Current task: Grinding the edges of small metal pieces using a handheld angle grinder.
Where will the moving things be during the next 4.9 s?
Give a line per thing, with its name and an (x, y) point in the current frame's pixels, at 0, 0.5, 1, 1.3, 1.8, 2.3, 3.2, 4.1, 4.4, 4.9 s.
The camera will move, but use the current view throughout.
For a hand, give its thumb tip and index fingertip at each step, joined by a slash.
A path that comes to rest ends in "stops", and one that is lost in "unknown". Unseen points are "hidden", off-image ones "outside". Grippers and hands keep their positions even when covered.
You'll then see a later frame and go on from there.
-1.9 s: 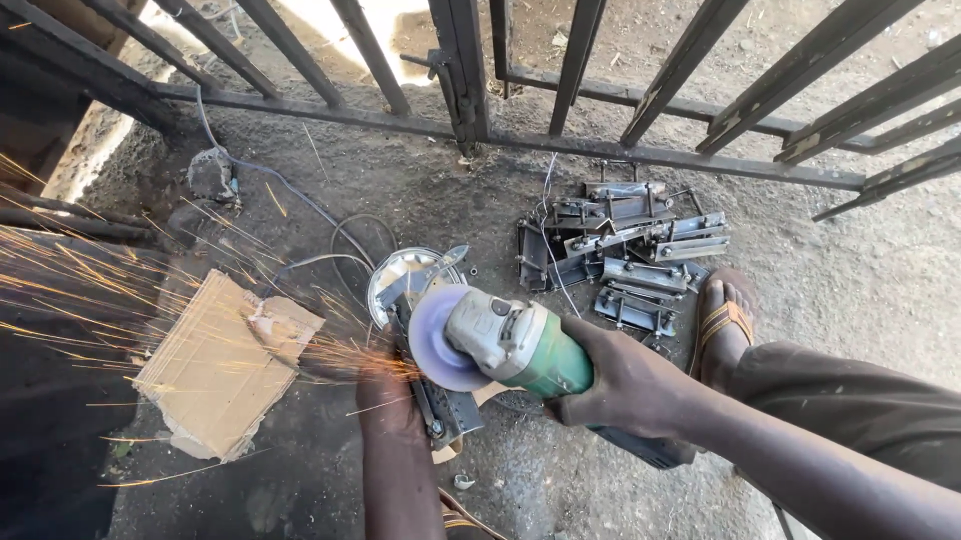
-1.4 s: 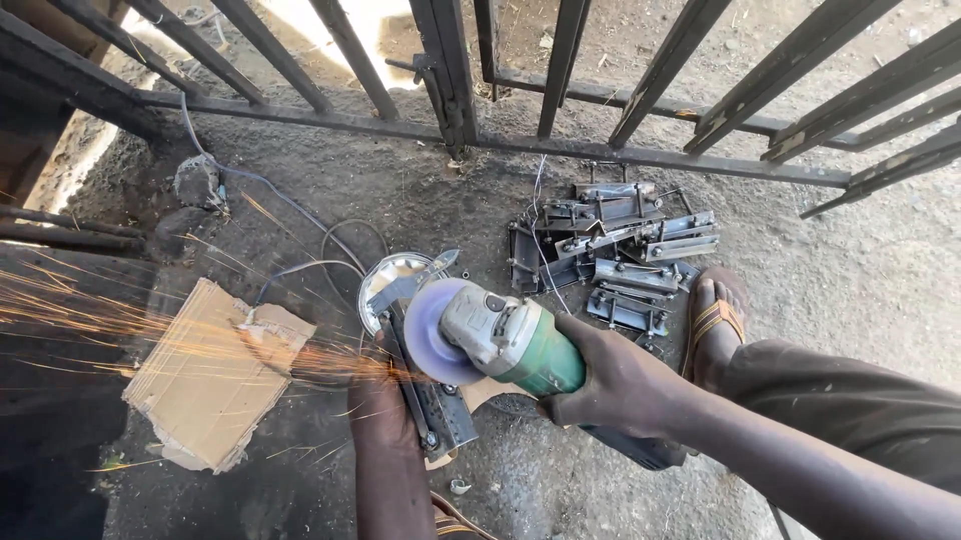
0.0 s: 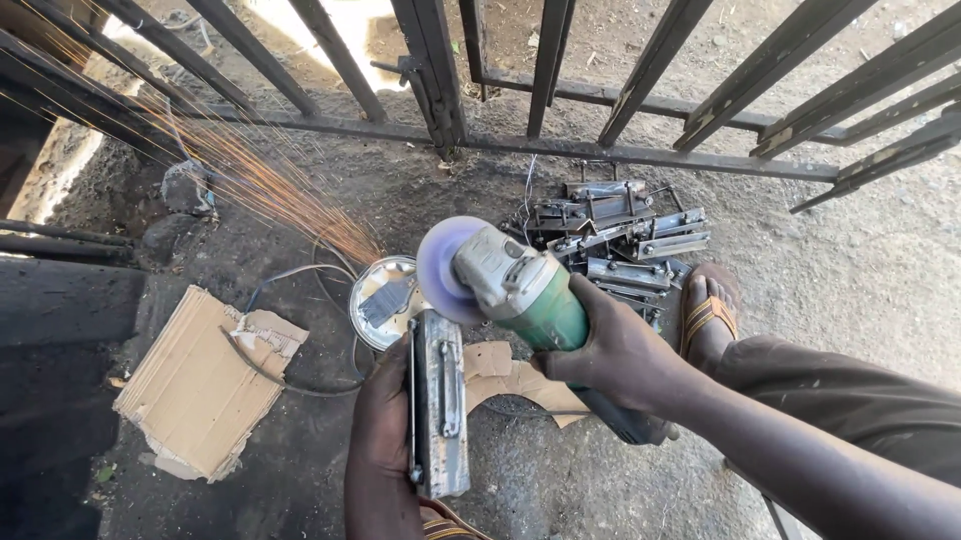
green angle grinder: (550, 316) (541, 317) (542, 380) (536, 389) (537, 394) (535, 395) (557, 330) (540, 324) (549, 307) (552, 304)
metal bracket with bolts: (438, 403) (416, 368) (349, 358) (359, 349) (344, 349) (341, 345) (338, 340) (434, 336) stops
left hand: (406, 338)/(431, 337) (361, 325)/(394, 319) (284, 352)/(312, 322) (292, 343)/(320, 309) (280, 353)/(298, 327) (275, 354)/(292, 320) (337, 337)/(319, 325) (446, 356)/(436, 334) (441, 355)/(431, 331) (445, 343)/(426, 322)
right hand: (536, 363)/(541, 302) (530, 362)/(541, 312) (526, 415)/(528, 362) (525, 427)/(526, 364) (526, 441)/(528, 390) (525, 445)/(528, 391) (523, 376)/(547, 338) (530, 374)/(555, 320) (538, 359)/(563, 307) (533, 354)/(564, 303)

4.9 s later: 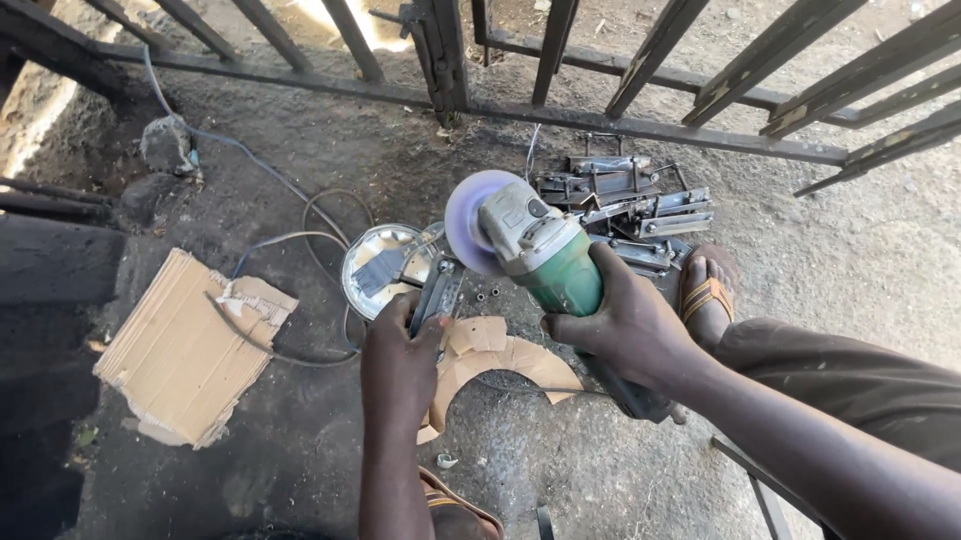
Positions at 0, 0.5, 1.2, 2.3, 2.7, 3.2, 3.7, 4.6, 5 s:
green angle grinder: (563, 280) (556, 287) (555, 286) (555, 293) (539, 328) (550, 312) (551, 305) (550, 318) (547, 324)
metal bracket with bolts: (435, 301) (455, 309) (454, 305) (398, 316) (351, 317) (358, 318) (365, 314) (368, 285) (373, 284)
left hand: (449, 317)/(429, 295) (461, 322)/(444, 301) (458, 329)/(447, 308) (364, 296)/(374, 309) (313, 305)/(324, 312) (317, 304)/(343, 310) (325, 299)/(347, 304) (315, 303)/(344, 296) (316, 302)/(341, 296)
right hand: (541, 331)/(574, 280) (538, 340)/(570, 286) (542, 336)/(572, 283) (538, 344)/(570, 287) (531, 384)/(553, 320) (547, 364)/(569, 320) (552, 357)/(570, 312) (536, 371)/(555, 318) (535, 377)/(553, 322)

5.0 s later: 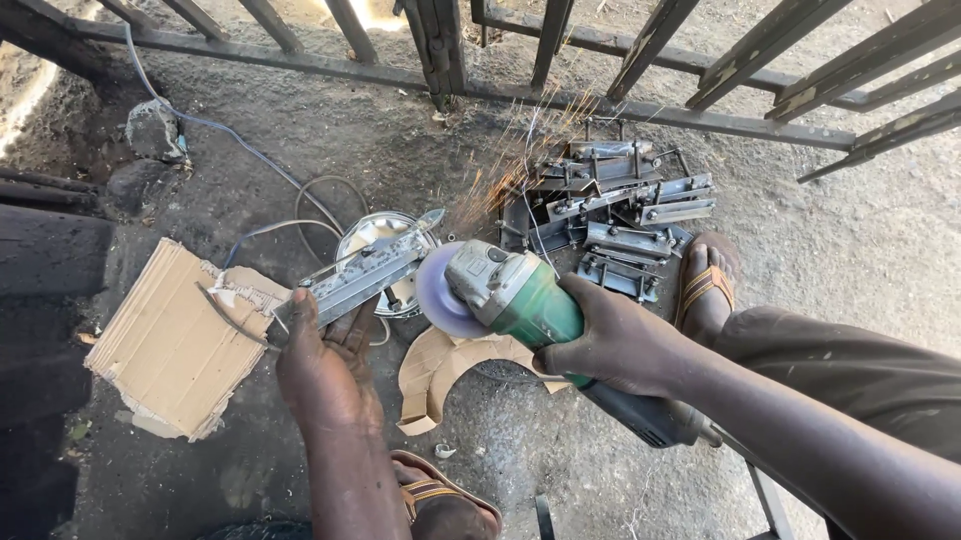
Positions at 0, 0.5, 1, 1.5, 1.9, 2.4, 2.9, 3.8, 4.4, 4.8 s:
green angle grinder: (544, 315) (558, 288) (560, 285) (572, 265) (549, 308) (558, 290) (550, 305) stops
metal bracket with bolts: (363, 274) (375, 282) (378, 284) (398, 279) (386, 295) (353, 288) (349, 293) (351, 289) (330, 294) (334, 295)
left hand: (303, 294)/(330, 287) (319, 290)/(348, 290) (328, 288)/(358, 295) (338, 287)/(365, 298) (325, 316)/(342, 320) (299, 296)/(327, 307) (308, 295)/(335, 302) (302, 297)/(327, 309) (272, 298)/(309, 302) (278, 302)/(315, 297)
right hand: (531, 371)/(550, 313) (542, 342)/(571, 278) (539, 339)/(574, 278) (548, 311)/(587, 260) (539, 355)/(560, 278) (546, 342)/(568, 278) (544, 355)/(552, 292) (533, 361)/(556, 298) (541, 351)/(548, 287) (541, 354)/(559, 305)

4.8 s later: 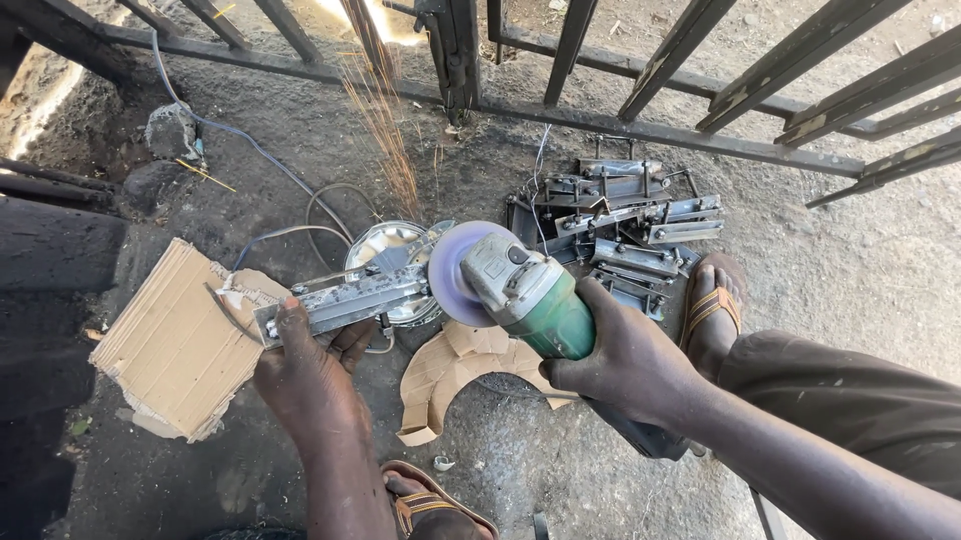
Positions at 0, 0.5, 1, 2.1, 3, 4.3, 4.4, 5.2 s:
green angle grinder: (556, 321) (550, 325) (556, 317) (556, 318) (555, 319) (560, 309) (573, 302) (559, 315)
metal bracket with bolts: (344, 301) (371, 297) (352, 301) (363, 297) (358, 298) (376, 293) (370, 292) (367, 299)
left hand: (289, 306)/(325, 303) (326, 298)/(361, 298) (300, 308)/(334, 302) (316, 305)/(349, 299) (312, 305)/(351, 299) (334, 301)/(359, 298) (315, 301)/(343, 304) (322, 305)/(356, 302)
right hand: (548, 369)/(566, 321) (545, 379)/(562, 322) (552, 366)/(570, 313) (553, 367)/(584, 329) (552, 368)/(583, 330) (548, 361)/(578, 318) (557, 350)/(585, 306) (554, 364)/(570, 308)

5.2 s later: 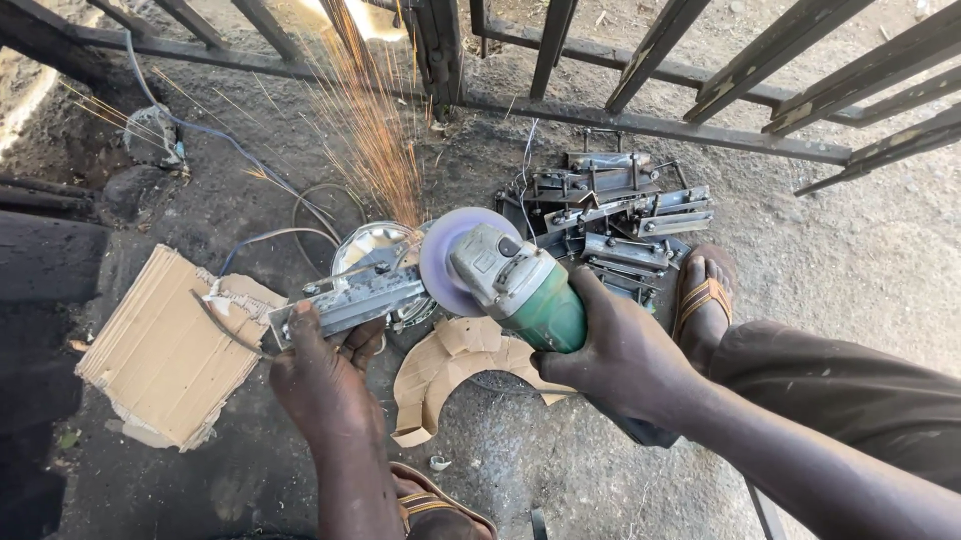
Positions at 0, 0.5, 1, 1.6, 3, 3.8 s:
green angle grinder: (547, 314) (550, 310) (573, 293) (528, 360) (548, 344) (548, 343)
metal bracket with bolts: (351, 303) (340, 305) (324, 328) (330, 347) (351, 348) (384, 335)
left hand: (305, 310)/(341, 306) (283, 311)/(322, 303) (246, 330)/(282, 294) (259, 330)/(302, 296) (304, 308)/(349, 318) (352, 311)/(385, 312)
right hand: (543, 363)/(557, 306) (546, 361)/(561, 305) (547, 327)/(561, 285) (513, 414)/(509, 334) (529, 378)/(514, 329) (533, 378)/(515, 329)

